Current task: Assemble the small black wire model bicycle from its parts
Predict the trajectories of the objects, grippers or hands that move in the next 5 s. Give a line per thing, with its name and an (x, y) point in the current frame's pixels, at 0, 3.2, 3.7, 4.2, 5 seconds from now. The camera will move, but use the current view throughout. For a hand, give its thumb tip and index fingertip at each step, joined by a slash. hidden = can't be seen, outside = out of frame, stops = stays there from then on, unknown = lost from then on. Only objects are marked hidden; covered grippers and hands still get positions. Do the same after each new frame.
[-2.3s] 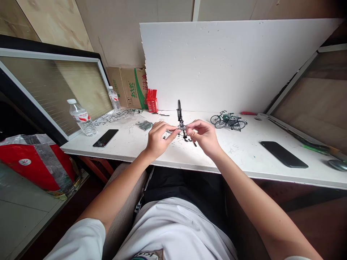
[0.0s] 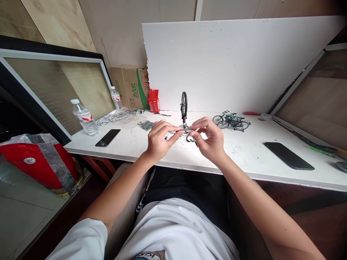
black model bicycle frame with one wheel: (184, 118) (188, 130) (188, 130) (189, 131) (179, 134)
right hand: (189, 133)/(192, 131) (194, 131)/(194, 131) (195, 130)/(195, 131) (199, 127)/(199, 129) (188, 133)/(188, 133)

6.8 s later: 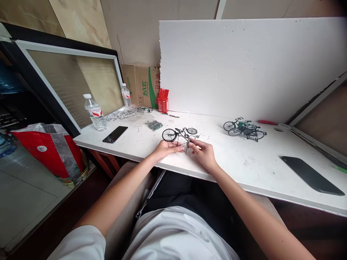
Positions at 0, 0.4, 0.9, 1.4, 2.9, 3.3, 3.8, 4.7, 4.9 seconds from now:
black model bicycle frame with one wheel: (178, 136) (178, 139) (177, 136) (171, 134) stops
left hand: (182, 149)/(181, 146) (183, 149)/(182, 144) (181, 147)/(180, 142) (177, 142)/(175, 139) (174, 140)/(175, 137) (172, 136)/(170, 139) (174, 140)/(173, 138) (173, 140)/(176, 138) (174, 140)/(175, 136)
right hand: (189, 144)/(188, 139) (189, 143)/(187, 140) (194, 142)/(194, 135) (200, 141)/(199, 141) (199, 147)/(195, 143) stops

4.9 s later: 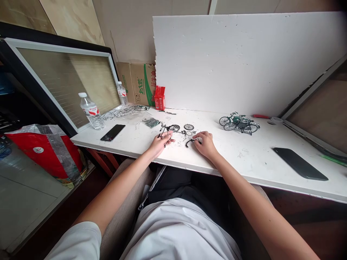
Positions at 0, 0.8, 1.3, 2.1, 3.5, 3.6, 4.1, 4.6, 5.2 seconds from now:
black model bicycle frame with one wheel: (167, 131) (168, 130) (170, 130) (169, 129) (171, 129) (171, 129) (173, 129) (170, 129) (174, 130)
thin black rod-shaped bicycle part: hidden hidden hidden hidden hidden hidden (190, 127) (193, 124) (182, 135)
left hand: (172, 135)/(172, 132) (171, 134)/(166, 133) (171, 135)/(168, 133) (170, 134)/(164, 134) (171, 134)/(166, 134) (171, 134)/(167, 134) (170, 133)/(169, 132) (168, 131)/(167, 132) (173, 135)/(172, 134)
right hand: (196, 141)/(193, 139) (196, 141)/(194, 138) (197, 141)/(194, 138) (185, 133)/(183, 129) (185, 131)/(185, 132) (186, 132)/(186, 133) (189, 126)/(188, 127) (193, 125)/(191, 129) (183, 136)/(183, 138)

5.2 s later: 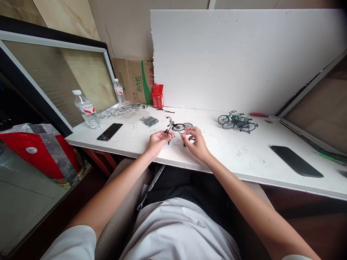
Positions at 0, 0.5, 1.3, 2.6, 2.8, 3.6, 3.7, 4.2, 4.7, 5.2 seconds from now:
black model bicycle frame with one wheel: (173, 129) (175, 130) (173, 130) (173, 129) (173, 129) (166, 130) (165, 132) (162, 131) stops
thin black rod-shaped bicycle part: (182, 134) (176, 137) (175, 140) (176, 140) (175, 140) (187, 132) (187, 132) (185, 132) (181, 134) (176, 139)
left hand: (172, 134)/(171, 133) (176, 138)/(175, 135) (176, 140)/(173, 135) (176, 139)/(173, 138) (175, 140)/(173, 137) (163, 132)/(161, 131) (161, 133)/(160, 133) (155, 135)/(154, 132) (156, 131)/(154, 129) (177, 138)/(176, 139)
right hand: (182, 135)/(183, 137) (178, 141)/(178, 141) (177, 142)/(176, 143) (177, 142)/(177, 141) (177, 142)/(176, 142) (188, 134)/(188, 135) (188, 133)/(188, 135) (186, 135)/(187, 136) (183, 137)/(184, 139) (178, 141)/(178, 141)

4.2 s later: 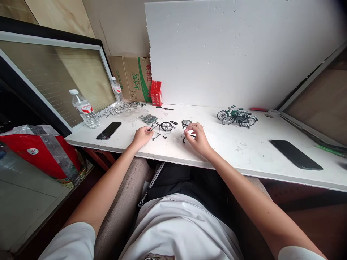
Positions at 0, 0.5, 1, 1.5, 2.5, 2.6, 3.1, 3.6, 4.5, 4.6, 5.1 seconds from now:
thin black rod-shaped bicycle part: (184, 129) (180, 131) (175, 136) (172, 137) (171, 140) (171, 140) (171, 140) (179, 141) (182, 139) stops
left hand: (154, 133)/(153, 130) (155, 129)/(153, 127) (176, 135)/(175, 136) (172, 133)/(171, 136) (173, 134)/(172, 138) (173, 134)/(172, 138) (174, 135)/(172, 140) (181, 136)/(181, 141) (185, 137)/(186, 142) stops
right hand: (185, 132)/(185, 133) (182, 134)/(182, 136) (177, 138)/(177, 138) (185, 132)/(182, 133) (182, 131)/(182, 133) (182, 131)/(182, 133) (181, 131)/(181, 133) (183, 131)/(182, 133) (186, 135)/(184, 136) stops

